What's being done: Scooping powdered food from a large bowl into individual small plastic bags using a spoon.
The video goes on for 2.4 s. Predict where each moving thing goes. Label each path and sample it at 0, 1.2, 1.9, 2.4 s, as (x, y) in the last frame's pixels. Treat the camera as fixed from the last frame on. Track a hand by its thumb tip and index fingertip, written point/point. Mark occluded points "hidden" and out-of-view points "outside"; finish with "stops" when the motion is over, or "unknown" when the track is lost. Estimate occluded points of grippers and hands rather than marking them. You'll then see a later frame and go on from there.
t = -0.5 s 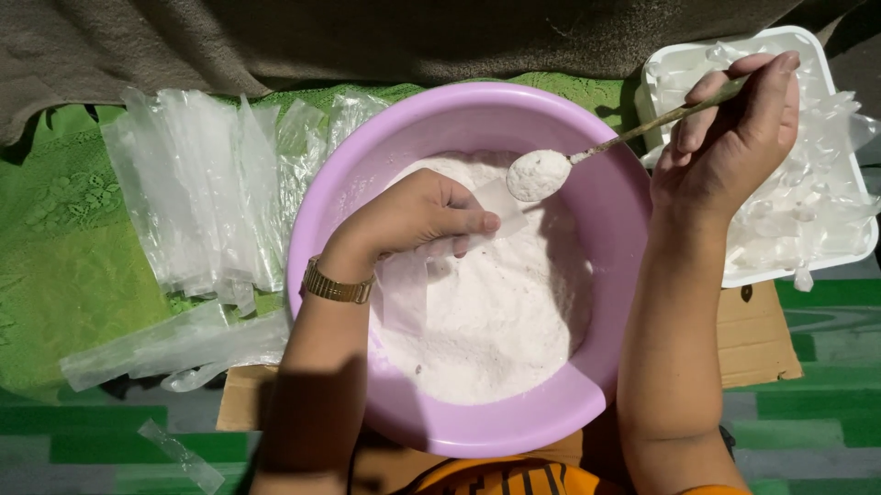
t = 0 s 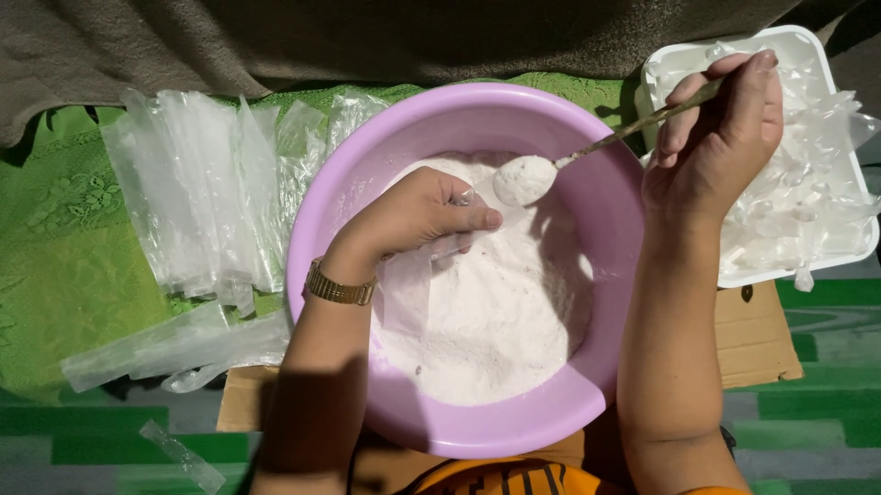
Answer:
long metal spoon: (613, 139) (605, 170) (499, 253) (499, 253)
small clear plastic bag: (427, 261) (441, 209) (514, 165) (538, 140)
left hand: (506, 222)/(458, 244) (482, 172)/(483, 177) (518, 214)/(509, 171) (490, 203)/(489, 214)
right hand: (771, 59)/(718, 69) (700, 93)/(686, 105) (546, 137)/(541, 140) (498, 174)/(508, 156)

